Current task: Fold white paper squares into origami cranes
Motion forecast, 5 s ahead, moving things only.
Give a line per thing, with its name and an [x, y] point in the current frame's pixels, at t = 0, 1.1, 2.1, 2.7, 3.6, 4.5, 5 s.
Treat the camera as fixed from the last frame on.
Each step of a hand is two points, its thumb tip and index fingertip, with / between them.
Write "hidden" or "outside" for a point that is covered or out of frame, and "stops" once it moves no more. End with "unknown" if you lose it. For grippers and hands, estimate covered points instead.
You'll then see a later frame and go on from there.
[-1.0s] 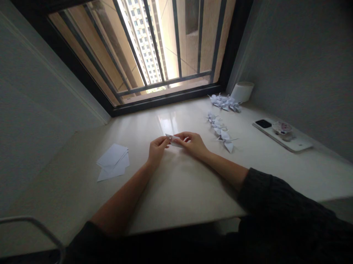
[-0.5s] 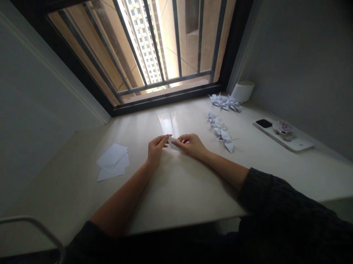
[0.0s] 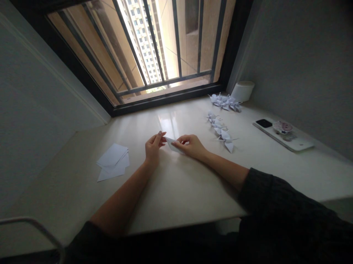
partly folded white origami paper: [173, 144] [173, 144] [177, 137] [179, 140] [179, 138] [180, 135] [175, 130]
left hand: [161, 133]/[165, 133] [169, 136]/[172, 137] [177, 144]/[173, 152] [180, 146]/[176, 153] [180, 144]/[180, 147] [175, 139]/[176, 143] [169, 136]/[172, 140]
right hand: [173, 143]/[176, 148] [174, 142]/[177, 147] [175, 138]/[176, 141] [180, 132]/[179, 138] [182, 130]/[181, 135] [188, 126]/[184, 130] [183, 129]/[187, 115]

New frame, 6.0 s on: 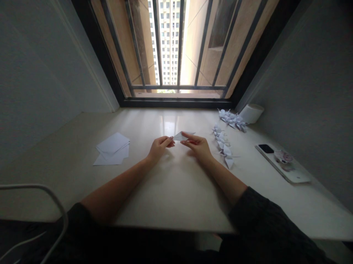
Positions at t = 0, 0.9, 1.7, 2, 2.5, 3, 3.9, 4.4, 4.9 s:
left hand: [173, 137]/[174, 144] [179, 144]/[178, 140] [178, 143]/[179, 141] [177, 143]/[177, 139] [177, 142]/[176, 138] [177, 142]/[176, 138] [176, 141]/[175, 136] [176, 140]/[176, 136] [179, 143]/[178, 143]
right hand: [182, 142]/[182, 133] [180, 143]/[178, 138] [181, 142]/[181, 140] [181, 143]/[181, 138] [182, 141]/[182, 137] stops

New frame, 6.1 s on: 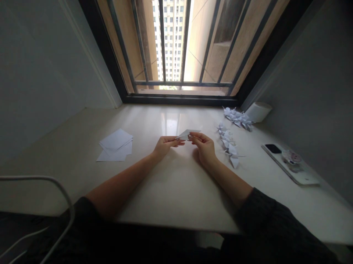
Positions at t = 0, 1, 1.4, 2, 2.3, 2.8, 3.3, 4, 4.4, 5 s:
left hand: [182, 139]/[185, 140] [184, 141]/[184, 144] [186, 143]/[186, 145] [180, 137]/[179, 138] [181, 137]/[176, 133] [182, 140]/[179, 128] [182, 140]/[183, 137] [179, 137]/[178, 136] stops
right hand: [190, 137]/[191, 134] [189, 137]/[189, 134] [191, 136]/[191, 133] [182, 143]/[184, 136] [184, 142]/[183, 137] [186, 139]/[184, 136] stops

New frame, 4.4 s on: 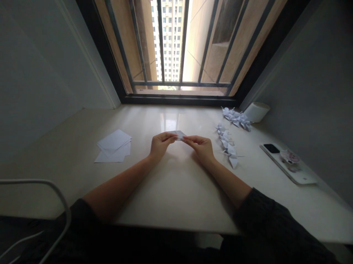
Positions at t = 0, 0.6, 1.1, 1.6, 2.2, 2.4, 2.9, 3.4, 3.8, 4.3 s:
left hand: [178, 138]/[177, 136] [178, 137]/[178, 136] [179, 138]/[178, 136] [179, 138]/[179, 137] [179, 139]/[176, 137] [178, 139]/[173, 139] [177, 136]/[167, 139] [178, 136]/[167, 139] [180, 140]/[171, 135] [181, 141]/[174, 129]
right hand: [184, 140]/[184, 138] [185, 140]/[185, 137] [185, 140]/[185, 136] [185, 140]/[185, 137] [185, 139]/[187, 136] [186, 139]/[187, 137] [186, 138]/[186, 136] [186, 138]/[184, 132] [182, 141]/[183, 144] [182, 142]/[184, 146]

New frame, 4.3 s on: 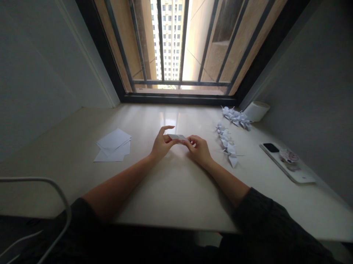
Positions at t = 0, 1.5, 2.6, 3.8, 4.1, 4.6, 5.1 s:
left hand: [180, 140]/[174, 129] [177, 136]/[173, 130] [179, 139]/[179, 136] stops
right hand: [182, 141]/[183, 146] [184, 139]/[185, 141] [183, 141]/[182, 137] stops

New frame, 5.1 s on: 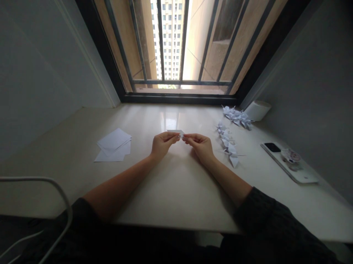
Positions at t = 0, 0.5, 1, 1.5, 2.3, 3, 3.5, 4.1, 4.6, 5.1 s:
partly folded white origami paper: [180, 133] [183, 135] [180, 135] [179, 134] [180, 142] [180, 132] [184, 138] stops
right hand: [185, 139]/[184, 136] [183, 141]/[188, 133] [184, 140]/[192, 138] [185, 140]/[190, 139] [182, 142]/[184, 138] [184, 141]/[182, 131] [181, 145]/[178, 136] [184, 140]/[183, 137] stops

